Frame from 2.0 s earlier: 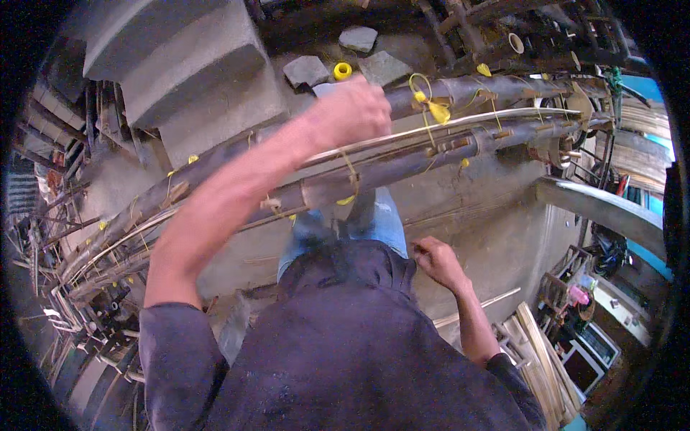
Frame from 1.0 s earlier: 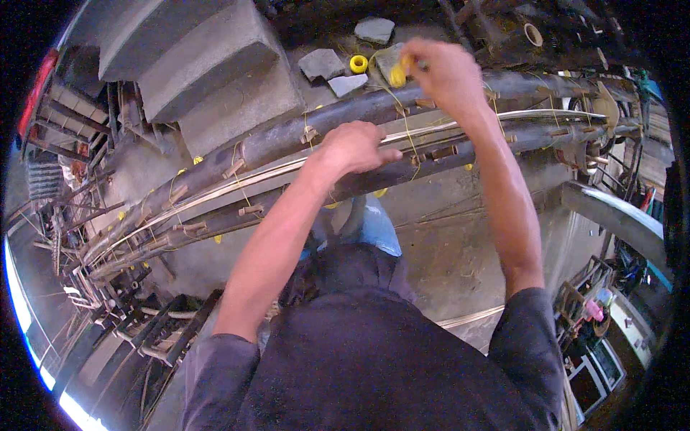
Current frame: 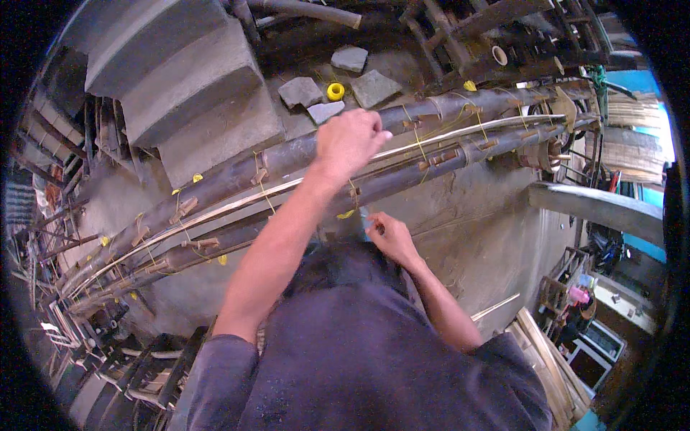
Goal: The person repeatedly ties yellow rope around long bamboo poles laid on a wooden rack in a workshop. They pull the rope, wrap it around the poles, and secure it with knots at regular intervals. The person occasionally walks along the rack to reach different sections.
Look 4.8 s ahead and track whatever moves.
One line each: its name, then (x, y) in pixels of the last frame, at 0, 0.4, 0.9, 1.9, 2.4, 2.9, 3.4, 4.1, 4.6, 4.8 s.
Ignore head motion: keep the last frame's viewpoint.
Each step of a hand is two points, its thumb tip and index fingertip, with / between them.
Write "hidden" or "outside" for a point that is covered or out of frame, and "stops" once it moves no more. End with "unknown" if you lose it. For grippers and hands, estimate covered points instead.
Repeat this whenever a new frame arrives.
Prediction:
yellow twine bundle: (397, 96) (390, 92) (368, 106) hidden hidden hidden hidden hidden hidden hidden
yellow twine bundle: (345, 214) (361, 217) (392, 221) (328, 90) (305, 115) (313, 120) stops
yellow twine bundle: hidden hidden hidden (317, 273) (370, 213) stops
yellow twine bundle: hidden hidden hidden hidden (313, 283) (198, 86) (235, 123) (146, 182) hidden hidden
yellow twine bundle: hidden hidden hidden hidden hidden hidden (266, 264) (204, 264) (204, 264) (204, 285)
left hand: (386, 137)/(371, 131) (385, 125)/(376, 124) (329, 179)/(323, 162) (332, 97)/(328, 112) (264, 202)/(264, 189) (264, 196)/(262, 193) (265, 119)/(263, 131) (133, 223)/(139, 216) (151, 236)/(152, 226) (190, 233)/(189, 216)
right hand: (368, 230)/(370, 217) (396, 229)/(394, 221) (391, 208)/(389, 204) (334, 249)/(327, 240) (313, 245)/(304, 241) (227, 150)/(246, 151) (268, 264)/(264, 261) (231, 254)/(240, 248) (231, 259)/(233, 259) (194, 264)/(199, 262)

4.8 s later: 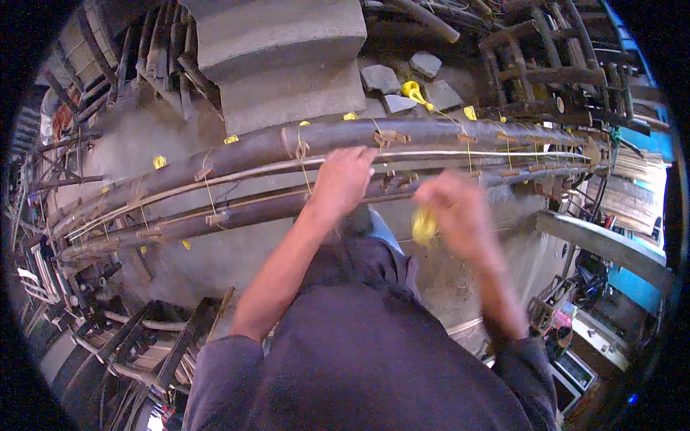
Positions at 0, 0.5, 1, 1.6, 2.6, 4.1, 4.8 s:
yellow twine bundle: (425, 223) (371, 41) (374, 85) (351, 100) (435, 113) hidden hidden
yellow twine bundle: hidden hidden (335, 225) (382, 211) hidden hidden hidden
yellow twine bundle: hidden hidden hidden hidden (273, 254) (275, 224) hidden
yellow twine bundle: hidden hidden hidden hidden hidden (121, 182) (142, 84)
left hand: (370, 170)/(371, 151) (370, 155)/(362, 157) (375, 90)/(367, 104) (254, 135)/(257, 129) (305, 157)/(309, 168) (198, 180)/(208, 184) (152, 162)/(158, 149)
right hand: (417, 199)/(416, 199) (364, 93)/(360, 94) (347, 232)/(345, 227) (351, 231)/(346, 227) (267, 240)/(279, 238) (202, 249)/(211, 247) (174, 256)/(174, 248)

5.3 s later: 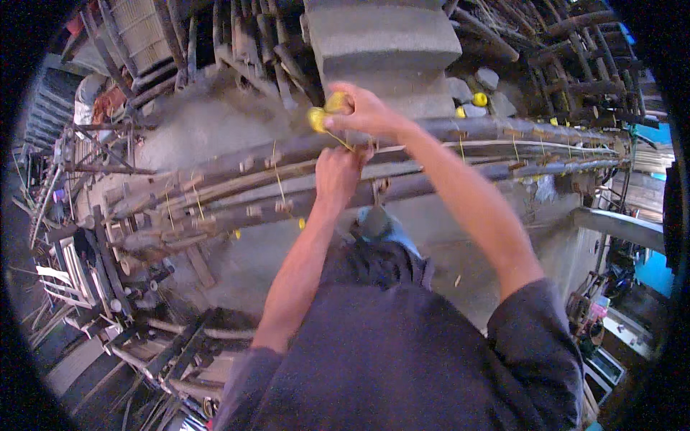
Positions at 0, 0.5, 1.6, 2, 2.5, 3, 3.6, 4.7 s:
yellow twine bundle: (327, 111) (368, 86) (285, 133) hidden hidden hidden hidden hidden
yellow twine bundle: (302, 223) (302, 223) (299, 240) (224, 148) (298, 111) (263, 103) (290, 137) (290, 137)
yellow twine bundle: hidden hidden (240, 240) (240, 240) (240, 240) (240, 240) (229, 247) (159, 187)
left hand: (367, 157)/(358, 158) (358, 101)/(351, 106) (274, 197)/(276, 182) (285, 176)/(285, 177) (266, 177)/(274, 174) (238, 121)/(238, 117) (220, 215)/(219, 210) (173, 181)/(182, 175)
right hand: (333, 106)/(331, 92) (342, 242)/(333, 229) (294, 235)/(297, 235) (261, 116)/(275, 118) (271, 258)/(266, 252) (280, 195)/(285, 179) (205, 226)/(209, 227) (200, 278)/(208, 276)

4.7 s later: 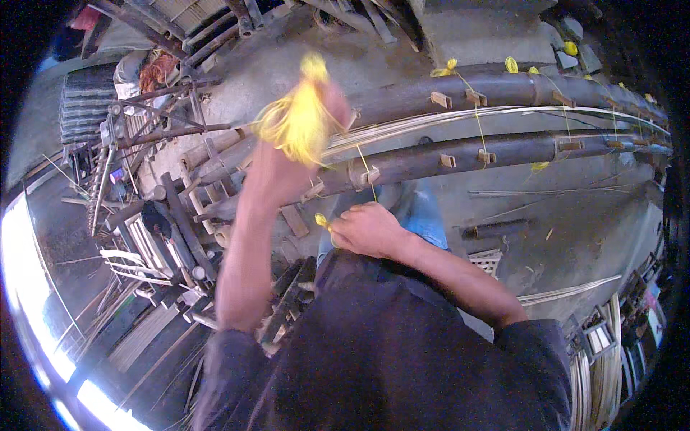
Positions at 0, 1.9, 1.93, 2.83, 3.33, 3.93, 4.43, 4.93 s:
long thin bamboo strip: hidden hidden hidden (575, 226) (553, 198) (549, 197) (558, 196) (637, 231)
yellow twine bundle: (296, 119) (354, 86) (354, 86) hidden hidden hidden hidden hidden
left hand: (331, 108)/(342, 98) (300, 72)/(300, 87) (297, 71)/(297, 86) (461, 20)/(447, 1) (519, 159)/(515, 146) (525, 147)/(522, 136) (547, 147)/(545, 136) (540, 235)/(537, 222)
right hand: (339, 234)/(348, 231) (308, 247)/(316, 243) (305, 247)/(313, 243) (504, 227)/(502, 224) (516, 197)/(512, 200) (512, 192)/(511, 193) (505, 202)/(502, 202) (589, 227)/(587, 223)

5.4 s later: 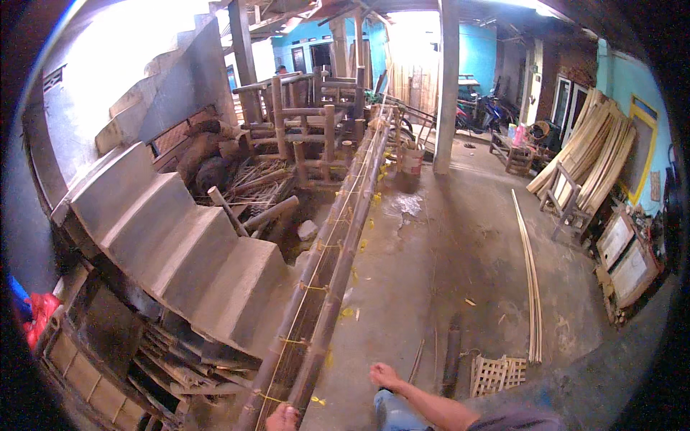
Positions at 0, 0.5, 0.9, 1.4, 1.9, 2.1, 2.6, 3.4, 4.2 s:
long thin bamboo strip: (327, 242) (311, 255) (317, 268) (317, 268) (317, 268) (317, 268) (366, 125) (363, 150) (366, 155)
left hand: (292, 412)/(292, 409) (223, 429)/(219, 428) (249, 369)/(238, 368) (406, 219)/(407, 220) (375, 137)/(375, 139) (363, 145)/(360, 147) (381, 111)/(373, 108) (366, 134)/(367, 141) (370, 142)/(368, 143)
right hand: (371, 375)/(372, 372) (426, 399)/(429, 399) (408, 337)/(408, 339) (401, 231)/(402, 234) (464, 272)/(467, 275) (424, 207)/(426, 210) (381, 110)/(378, 112) (365, 121)/(368, 124) (390, 151)/(388, 155)

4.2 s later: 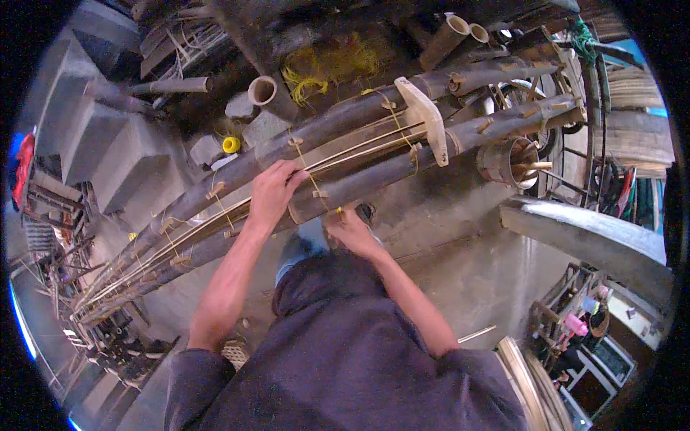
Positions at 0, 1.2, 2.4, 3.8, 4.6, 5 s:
long thin bamboo strip: (239, 205) (195, 230) (244, 209) (179, 245) stops
yellow twine bundle: (339, 210) (304, 82) hidden hidden hidden hidden
yellow twine bundle: hidden hidden (447, 211) (347, 92) stops
left hand: (304, 175)/(299, 171) (301, 93)/(302, 104) (395, 145)/(387, 149) (147, 231)/(155, 229) (192, 229)/(200, 227) (181, 221)/(190, 219)
right hand: (333, 236)/(333, 226) (316, 251)/(317, 247) (399, 146)/(389, 141) (346, 148)/(353, 145) (324, 163)/(331, 161) (332, 155)/(342, 152)

